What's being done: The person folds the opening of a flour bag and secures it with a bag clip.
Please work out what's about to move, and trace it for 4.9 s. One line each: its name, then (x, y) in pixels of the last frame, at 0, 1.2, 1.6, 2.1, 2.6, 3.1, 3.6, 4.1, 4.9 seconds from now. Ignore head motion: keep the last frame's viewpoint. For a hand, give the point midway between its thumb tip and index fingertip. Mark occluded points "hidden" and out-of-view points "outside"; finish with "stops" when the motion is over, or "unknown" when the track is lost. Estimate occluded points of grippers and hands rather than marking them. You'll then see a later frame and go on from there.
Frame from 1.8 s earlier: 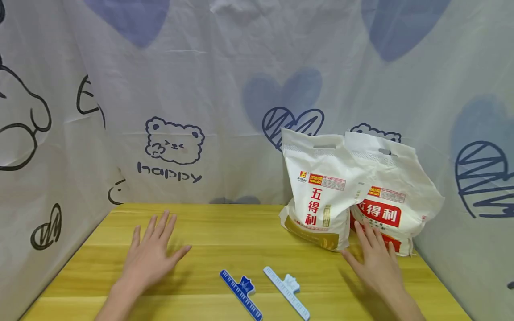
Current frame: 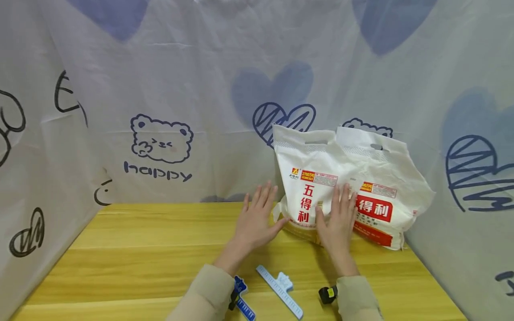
white flour bag with gold band: (311, 187) (310, 187) (311, 187) (310, 187) (300, 187) (278, 186) (257, 186) (233, 185) (203, 185)
left hand: (279, 199) (287, 185) (286, 186) (286, 187) (277, 188) (258, 190) (238, 190) (215, 191) (185, 192)
right hand: (322, 194) (318, 195) (317, 196) (313, 199) (305, 200) (287, 198) (268, 195) (246, 193) (218, 192)

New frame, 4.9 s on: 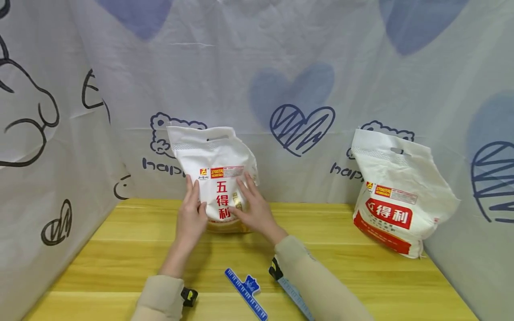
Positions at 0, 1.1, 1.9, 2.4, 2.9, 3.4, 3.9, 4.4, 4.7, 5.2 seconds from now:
white flour bag with gold band: (219, 184) (209, 182) stops
left hand: (202, 190) (194, 186) (209, 152) (221, 138) (224, 139) (220, 142) (214, 149) (208, 155) stops
right hand: (233, 191) (232, 189) (252, 167) (249, 158) (244, 159) (242, 161) (240, 165) (238, 168) (235, 172) (231, 172)

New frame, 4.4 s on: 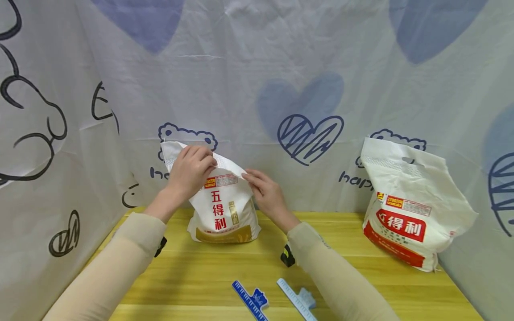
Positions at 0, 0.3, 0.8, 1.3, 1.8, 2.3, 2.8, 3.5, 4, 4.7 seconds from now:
right hand: (245, 178) (242, 181) (238, 181) (242, 172) (244, 174) (244, 175) (246, 176) (255, 180) (255, 197) (251, 227)

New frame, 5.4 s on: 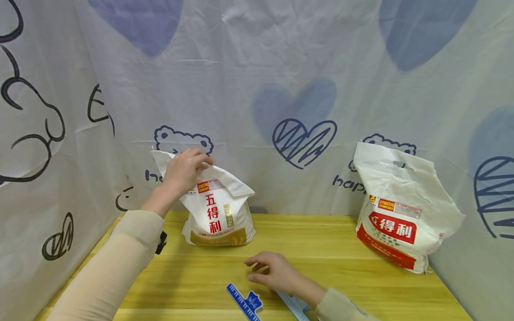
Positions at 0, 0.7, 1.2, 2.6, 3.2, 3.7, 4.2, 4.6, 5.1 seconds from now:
dark blue bag clip: (247, 304) (246, 303) (246, 303) (244, 293) (244, 282) (249, 263) (252, 238) (255, 220) (255, 201)
right hand: (245, 264) (247, 286) (249, 287) (247, 276) (249, 264) (254, 251) (259, 230) (261, 214) (261, 197)

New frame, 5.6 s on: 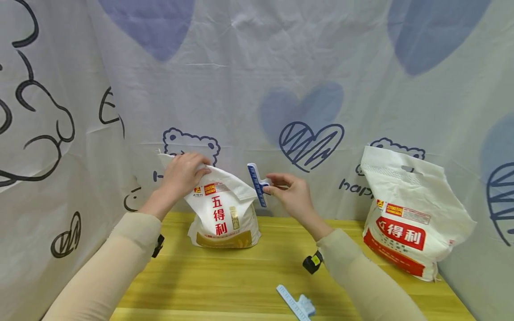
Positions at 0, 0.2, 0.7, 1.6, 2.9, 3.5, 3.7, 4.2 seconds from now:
dark blue bag clip: (258, 185) (256, 179) (249, 172) (239, 176) (233, 182) stops
right hand: (263, 182) (262, 176) (255, 168) (242, 171) (234, 178) (235, 169) (239, 170) (254, 174)

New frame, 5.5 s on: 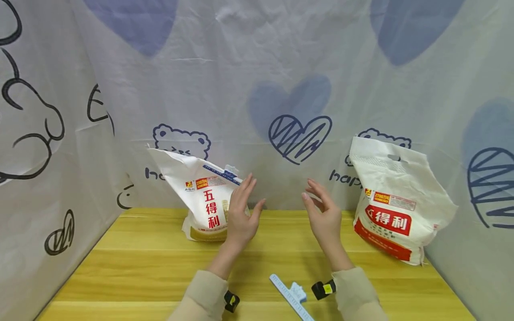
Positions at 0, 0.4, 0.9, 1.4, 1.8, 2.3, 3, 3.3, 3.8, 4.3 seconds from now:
white flour bag with red label: (399, 200) (399, 200) (399, 200) (399, 200) (399, 200) (399, 197) (398, 196) (397, 197) (390, 197) (371, 194)
left hand: (258, 189) (284, 192) (307, 192) (324, 187) (346, 184) (355, 186) (362, 194) (362, 197) (357, 201) (342, 202)
right hand: (302, 186) (326, 191) (362, 198) (406, 205) (422, 207) (419, 208) (418, 212) (416, 212) (410, 210) (392, 204)

